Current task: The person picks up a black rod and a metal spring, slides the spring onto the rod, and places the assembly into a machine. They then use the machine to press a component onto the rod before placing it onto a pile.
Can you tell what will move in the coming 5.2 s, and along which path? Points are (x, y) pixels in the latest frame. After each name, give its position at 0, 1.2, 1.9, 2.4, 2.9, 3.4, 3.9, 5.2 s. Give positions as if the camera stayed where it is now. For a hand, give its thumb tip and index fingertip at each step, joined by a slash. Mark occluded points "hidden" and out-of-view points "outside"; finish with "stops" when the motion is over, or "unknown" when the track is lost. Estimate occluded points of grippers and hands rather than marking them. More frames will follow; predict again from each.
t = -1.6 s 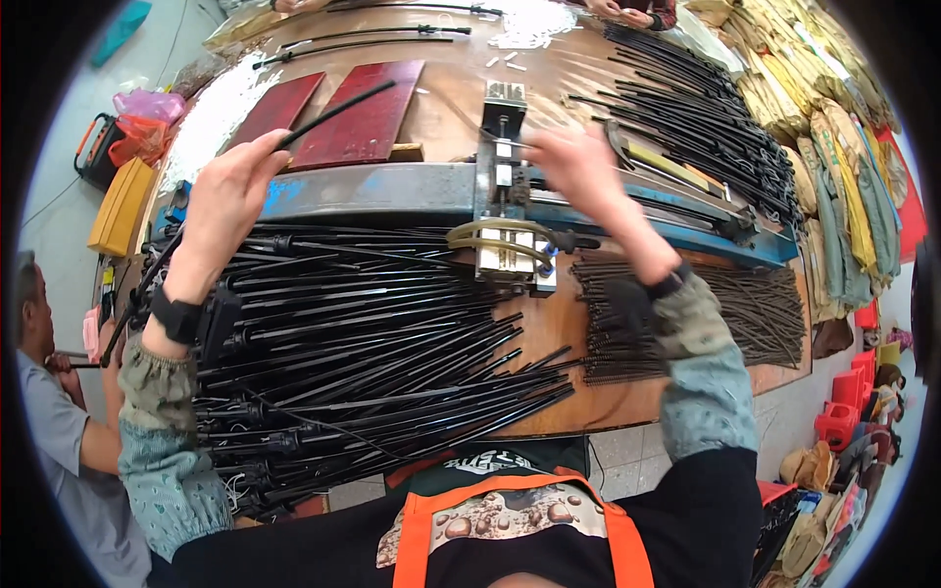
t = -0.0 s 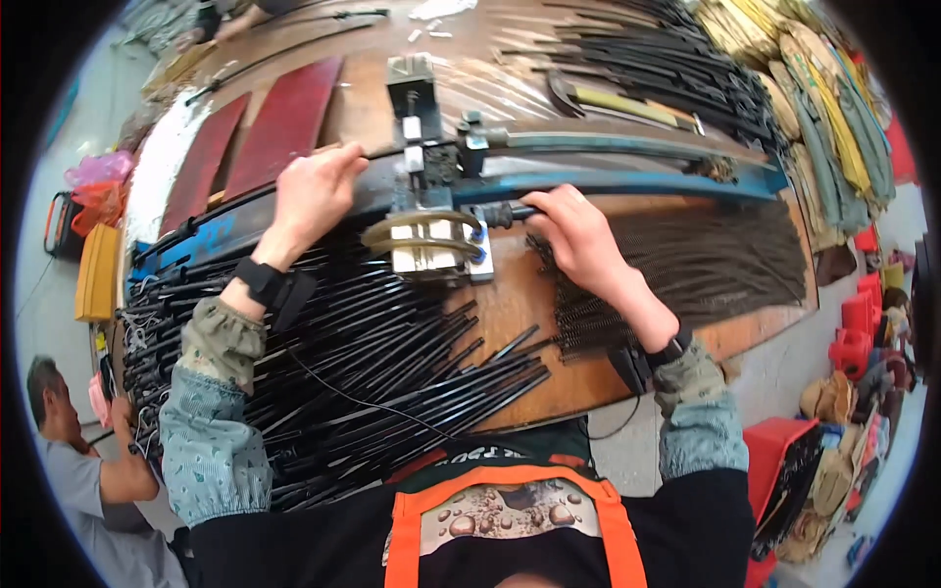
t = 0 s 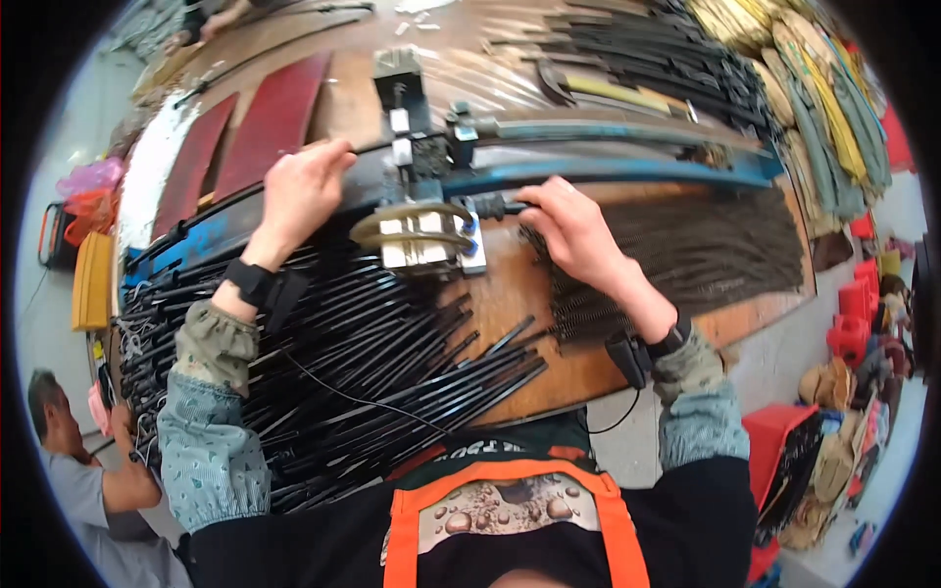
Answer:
black rod: hidden (347, 419) (387, 341) (508, 154) (471, 134) (358, 214) (312, 248) (139, 269)
long metal spring: hidden (660, 285) (662, 313) (712, 214) (707, 232) (670, 252) (593, 245) (313, 93)
left hand: (352, 159)/(346, 160) (467, 360)/(464, 353) (478, 332)/(497, 309) (559, 180)/(593, 169) (520, 163)/(556, 146) (425, 199)/(469, 174) (359, 249)/(399, 215) (166, 234)/(160, 213)
right hand: (527, 213)/(520, 194) (578, 283)/(577, 287) (558, 315)/(557, 284) (665, 198)/(681, 168) (666, 227)/(677, 196) (610, 223)/(614, 195) (552, 232)/(549, 208) (349, 147)/(360, 138)

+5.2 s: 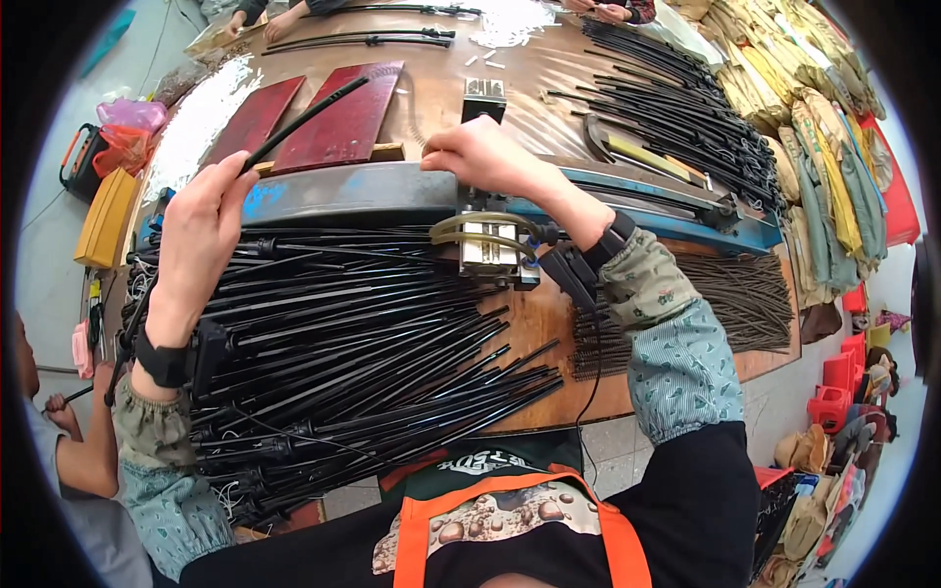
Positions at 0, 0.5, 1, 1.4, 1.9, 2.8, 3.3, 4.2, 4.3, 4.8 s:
black rod: (206, 198) (347, 163) (333, 167) (348, 165) (376, 168) hidden hidden hidden hidden hidden
black rod: hidden hidden hidden hidden hidden (397, 420) (432, 392) (595, 210) (611, 217) (623, 232)
long metal spring: hidden hidden hidden hidden hidden (665, 353) (679, 354) (737, 317) stops
left hand: (248, 175)/(246, 153) (429, 169)/(424, 160) (433, 164)/(417, 168) (423, 165)/(413, 166) (427, 162)/(421, 164) (461, 400)/(464, 392) (467, 391)/(502, 365) (618, 239)/(638, 234) (626, 244)/(645, 237) (638, 252)/(663, 243)
right hand: (432, 158)/(441, 153) (640, 185)/(643, 185) (626, 183)/(632, 185) (605, 205)/(604, 185) (565, 248)/(560, 231) (593, 356)/(579, 341) (589, 347)/(582, 339) (678, 279)/(697, 251) (691, 275)/(709, 251) (744, 280)/(751, 279)

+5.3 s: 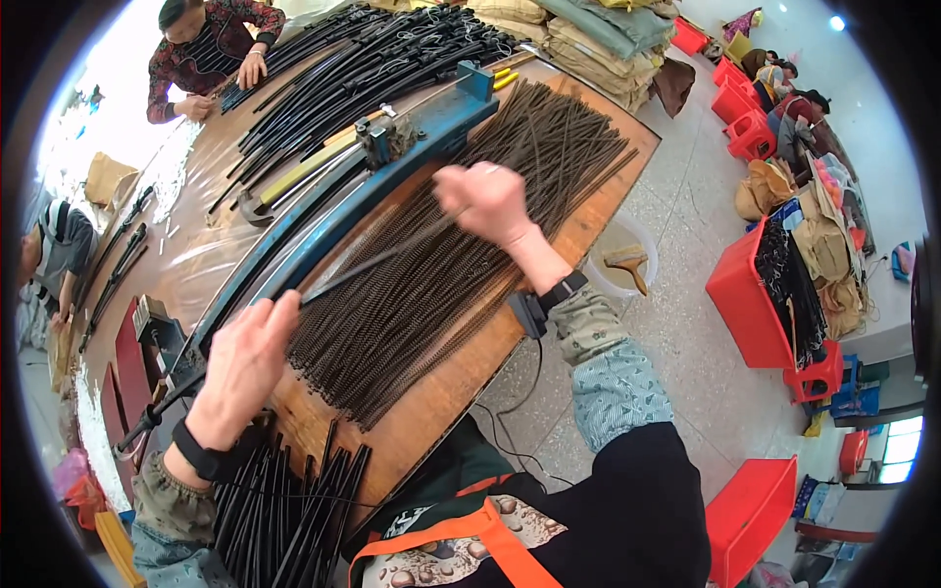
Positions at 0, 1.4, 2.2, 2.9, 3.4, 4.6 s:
black rod: (250, 335) (165, 441) (110, 521) (134, 490) (147, 434) (155, 420)
long metal spring: (463, 213) (323, 325) (127, 303) (209, 307) hidden hidden
left hand: (275, 327)/(287, 292) (189, 426)/(189, 395) (106, 497)/(96, 485) (142, 463)/(135, 447) (173, 386)/(171, 388) (175, 382)/(172, 388)
right hand: (444, 190)/(441, 184) (298, 341)/(288, 316) (152, 366)/(152, 366) (240, 262)/(244, 257) (279, 229)/(289, 222) (276, 350)/(264, 337)

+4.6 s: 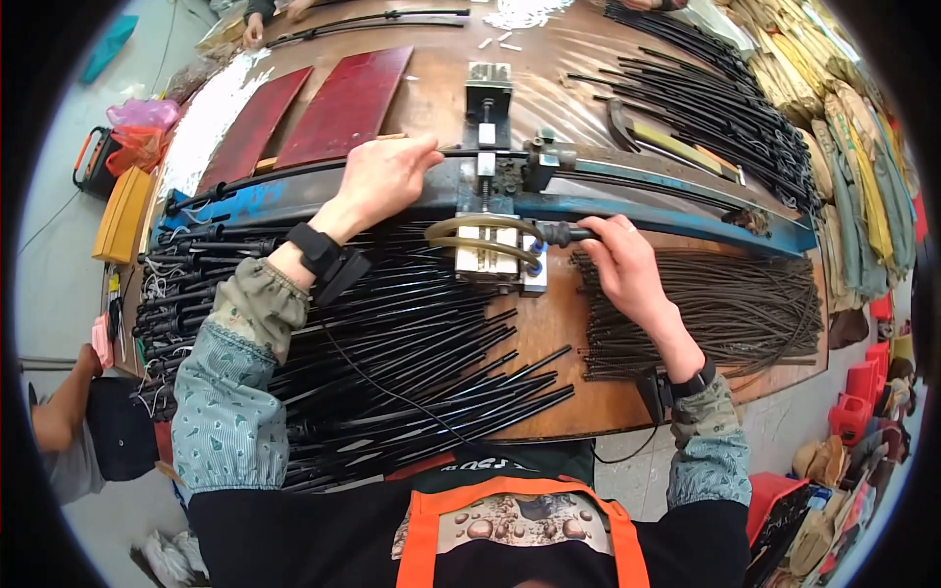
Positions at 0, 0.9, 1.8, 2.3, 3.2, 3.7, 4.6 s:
black rod: (360, 159) (317, 259) hidden hidden hidden hidden hidden
black rod: hidden hidden (413, 330) (505, 335) (629, 232) (626, 219) (478, 198)
long metal spring: hidden hidden (709, 347) (724, 330) (743, 314) (740, 332) (687, 296)
left hand: (434, 156)/(420, 156) (396, 279)/(384, 270) (526, 337)/(522, 322) (573, 338)/(563, 326) (640, 255)/(665, 245) (642, 245)/(673, 237) (519, 212)/(563, 191)
right hand: (587, 251)/(590, 231) (586, 279)/(594, 263) (588, 335)/(587, 316) (616, 338)/(627, 317) (698, 303)/(727, 285) (698, 277)/(715, 255) (636, 257)/(643, 240)

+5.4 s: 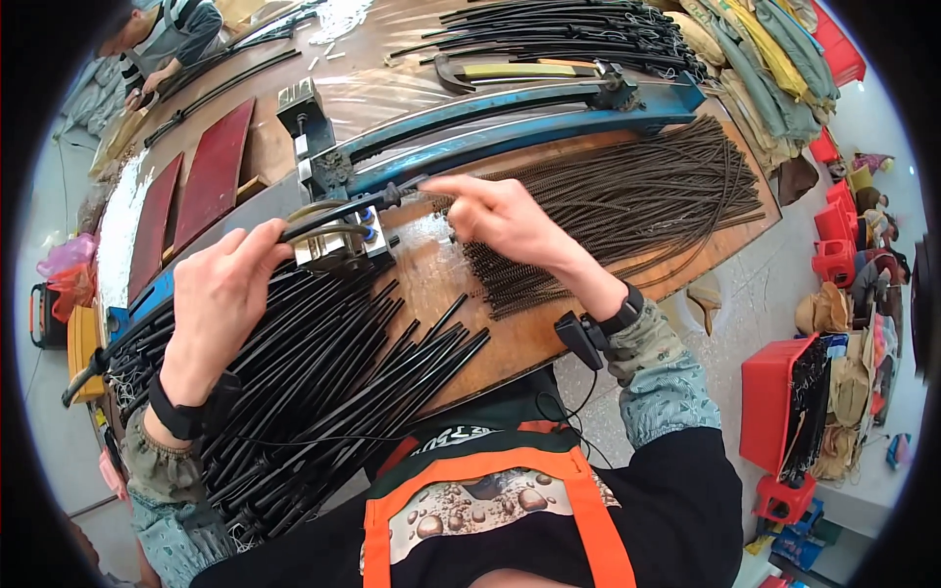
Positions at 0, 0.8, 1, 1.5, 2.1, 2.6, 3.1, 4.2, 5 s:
black rod: (221, 262) (236, 280) (133, 254) (121, 326) (218, 215) (211, 222) (224, 216) (192, 313) hidden
long metal spring: (485, 194) (455, 188) (396, 56) (244, 98) hidden hidden hidden hidden hidden
left hand: (285, 250)/(285, 224) (272, 259)/(294, 216) (169, 208)/(167, 170) (141, 285)/(132, 263) (288, 182)/(284, 177) (290, 172)/(285, 175) (283, 185)/(277, 189) (222, 290)/(214, 288) (286, 316)/(293, 277)
right hand: (440, 229)/(430, 214) (472, 179)/(464, 160) (442, 137)/(435, 121) (285, 165)/(283, 155) (512, 95)/(516, 94) (502, 96)/(508, 93) (467, 164)/(448, 144) (465, 220)/(468, 207) (468, 208)/(474, 202)

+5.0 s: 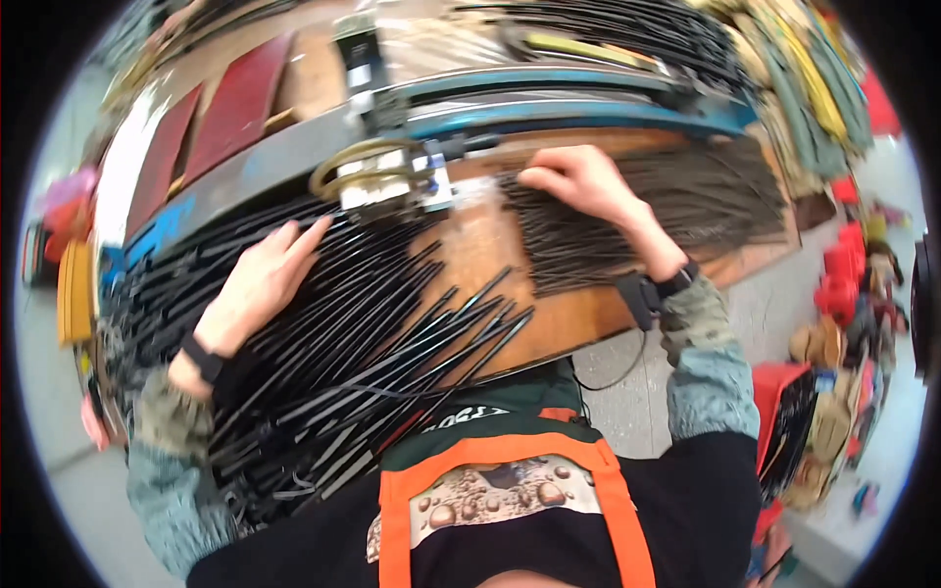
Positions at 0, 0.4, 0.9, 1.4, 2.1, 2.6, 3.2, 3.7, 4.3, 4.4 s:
black rod: (265, 265) (263, 294) (366, 271) (436, 130) (443, 108) (336, 137) (289, 186) (295, 179) (111, 210) (108, 247)
long metal spring: (647, 184) (661, 219) (683, 211) (700, 189) (679, 154) (625, 174) (572, 183) (549, 165) (375, 5) (316, 11)
left hand: (309, 262)/(324, 220) (307, 299)/(320, 267) (416, 274)/(438, 242) (497, 145)/(515, 123) (493, 137)/(528, 115) (390, 150)/(431, 113) (339, 188)/(380, 148) (339, 188)/(376, 158) (138, 167)/(134, 151) (134, 199)/(129, 185)
right hand: (527, 177)/(533, 173) (542, 216)/(544, 205) (565, 233)/(562, 217) (628, 158)/(643, 125) (634, 131)/(648, 113) (564, 154)/(558, 143) (501, 185)/(497, 156) (507, 173)/(503, 141) (356, 77)/(353, 69) (349, 88)/(345, 76)

